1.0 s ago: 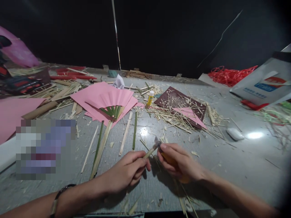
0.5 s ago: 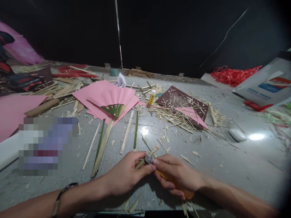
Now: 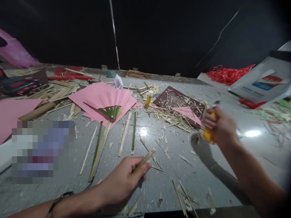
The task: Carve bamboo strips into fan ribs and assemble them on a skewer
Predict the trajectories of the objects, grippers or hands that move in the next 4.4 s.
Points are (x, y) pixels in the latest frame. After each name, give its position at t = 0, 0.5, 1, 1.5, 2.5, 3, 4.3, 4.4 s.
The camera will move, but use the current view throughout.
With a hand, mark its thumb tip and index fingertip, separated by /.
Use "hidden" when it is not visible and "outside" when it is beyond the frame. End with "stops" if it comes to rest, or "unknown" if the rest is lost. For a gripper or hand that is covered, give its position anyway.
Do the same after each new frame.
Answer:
yellow utility knife: (211, 124) (166, 174) (166, 175) (159, 170) (165, 173) (165, 177) (182, 151) (191, 142)
left hand: (153, 162)/(144, 177) (148, 161)/(143, 170) (157, 168)/(150, 179) (155, 160)/(152, 174) (146, 159)/(144, 169) (157, 170)/(149, 177) (155, 163)/(148, 184) (153, 162)/(151, 179)
right hand: (180, 115)/(178, 129) (149, 157)/(156, 177) (150, 160)/(158, 178) (149, 156)/(156, 177) (150, 158)/(158, 178) (148, 161)/(155, 181) (169, 128)/(172, 142) (179, 121)/(181, 135)

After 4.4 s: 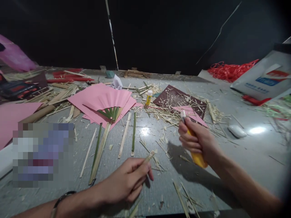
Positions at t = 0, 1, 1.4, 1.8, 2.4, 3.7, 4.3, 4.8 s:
yellow utility knife: (193, 142) (167, 186) (160, 179) (160, 173) (167, 176) (163, 172) (173, 181) (183, 155)
green-backed bamboo strip: (145, 163) (139, 173) (138, 171) (140, 167) (141, 167) (144, 165) (142, 169) (150, 161)
left hand: (154, 163)/(152, 181) (161, 176)/(153, 185) (160, 171)/(156, 184) (159, 165)/(157, 179) (157, 164)/(151, 174) (159, 167)/(156, 174) (160, 172)/(158, 178) (154, 162)/(155, 175)
right hand: (179, 121)/(182, 134) (150, 165)/(159, 188) (149, 161)/(157, 184) (151, 158)/(157, 180) (154, 158)/(161, 177) (153, 163)/(158, 181) (154, 160)/(164, 183) (171, 143)/(175, 148)

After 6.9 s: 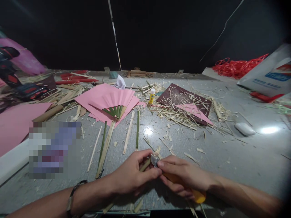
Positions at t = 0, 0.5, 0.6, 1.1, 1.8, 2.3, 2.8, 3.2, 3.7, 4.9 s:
yellow utility knife: (176, 179) (174, 180) (173, 179) (175, 172) (176, 175) (169, 162) (231, 160) (174, 172) (218, 115) (173, 176)
green-backed bamboo strip: (145, 166) (146, 167) (145, 166) (149, 158) (147, 161) (151, 150) (151, 153) (150, 157) (150, 159) (149, 162)
left hand: (164, 173)/(152, 169) (166, 176)/(157, 177) (167, 174)/(157, 178) (160, 157)/(156, 169) (162, 160)/(160, 172) (158, 149)/(152, 162) (156, 154)/(150, 171) (154, 159)/(151, 171) (153, 163)/(149, 180) (152, 165)/(147, 175)
right hand: (155, 161)/(165, 181) (158, 162)/(165, 183) (158, 160)/(163, 181) (160, 153)/(164, 172) (159, 156)/(166, 175) (155, 151)/(163, 170) (202, 142)/(206, 164) (157, 155)/(166, 173) (196, 105)/(200, 121) (156, 155)/(164, 177)

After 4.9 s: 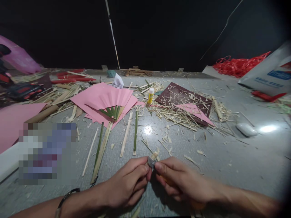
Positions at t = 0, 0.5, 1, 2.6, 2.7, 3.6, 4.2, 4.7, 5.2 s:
yellow utility knife: (172, 182) (233, 118) (174, 183) hidden (239, 123) (176, 152) (178, 153) (180, 153) (177, 168)
green-backed bamboo strip: (147, 166) (149, 166) (146, 168) (151, 175) (149, 161) (86, 159) (101, 150) stops
pale bamboo strip with green back: (126, 134) (126, 134) (126, 134) (126, 134) (126, 134) (126, 134) (126, 134) (129, 129) (155, 146)
left hand: (150, 170)/(145, 180) (151, 169)/(146, 182) (151, 170)/(152, 177) (152, 169)/(148, 186) (151, 163)/(151, 182) (103, 123)/(101, 129) (120, 126)/(114, 136) (126, 134)/(123, 135) (152, 152)/(154, 156)
right hand: (154, 160)/(163, 183) (215, 102)/(206, 129) (154, 164)/(164, 186) unknown

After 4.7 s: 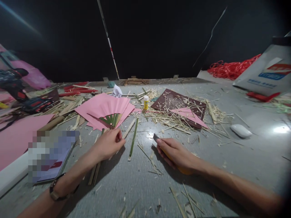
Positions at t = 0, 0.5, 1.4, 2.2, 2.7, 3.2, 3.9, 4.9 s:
yellow utility knife: (171, 155) (166, 169) (202, 121) (160, 168) (215, 115) (158, 168) (213, 117) (193, 128)
pale bamboo strip with green back: (126, 134) (147, 148) (143, 154) (148, 153) (142, 157) (142, 159) (141, 156) (140, 157)
left hand: (123, 139)/(120, 141) (144, 155)/(147, 158) (145, 157)/(140, 168) (146, 159)/(141, 173) (142, 158)/(134, 173) (142, 161)/(139, 175) (141, 158)/(133, 173) (140, 157)/(131, 173)
right hand: (155, 139)/(161, 155) (151, 152)/(157, 172) (191, 106)/(195, 129) (149, 154)/(160, 175) (188, 111)/(198, 130) (148, 157)/(160, 178) (204, 99)/(204, 116) (184, 112)/(187, 129)

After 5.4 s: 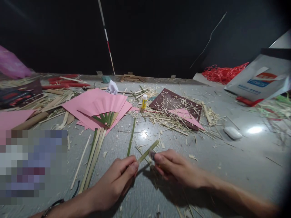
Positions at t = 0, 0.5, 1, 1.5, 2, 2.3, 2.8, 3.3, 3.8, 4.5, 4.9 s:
yellow utility knife: (163, 168) (190, 140) (175, 149) (168, 169) (160, 182) (158, 177) (222, 122) (156, 175) (205, 125) (155, 173) (216, 130)
pale bamboo strip with green back: (140, 160) (143, 165) (144, 163) (144, 154) (146, 158) (148, 154) (145, 161) (145, 156) (142, 160) (144, 156) (144, 163)
left hand: (141, 164)/(132, 180) (141, 167)/(133, 185) (143, 167)/(141, 181) (143, 162)/(140, 175) (143, 171)/(138, 186) (142, 166)/(138, 182) (140, 174)/(138, 187) (139, 170)/(137, 184) (139, 171)/(138, 185) (141, 171)/(140, 184) (139, 176)/(138, 189)
right hand: (154, 154)/(163, 175) (178, 119)/(181, 134) (159, 142)/(164, 151) (157, 150)/(160, 170) (144, 168)/(154, 185) (147, 163)/(155, 184) (159, 143)/(163, 162) (143, 163)/(152, 184) (169, 120)/(174, 140) (143, 163)/(154, 184) (203, 108)/(203, 126)

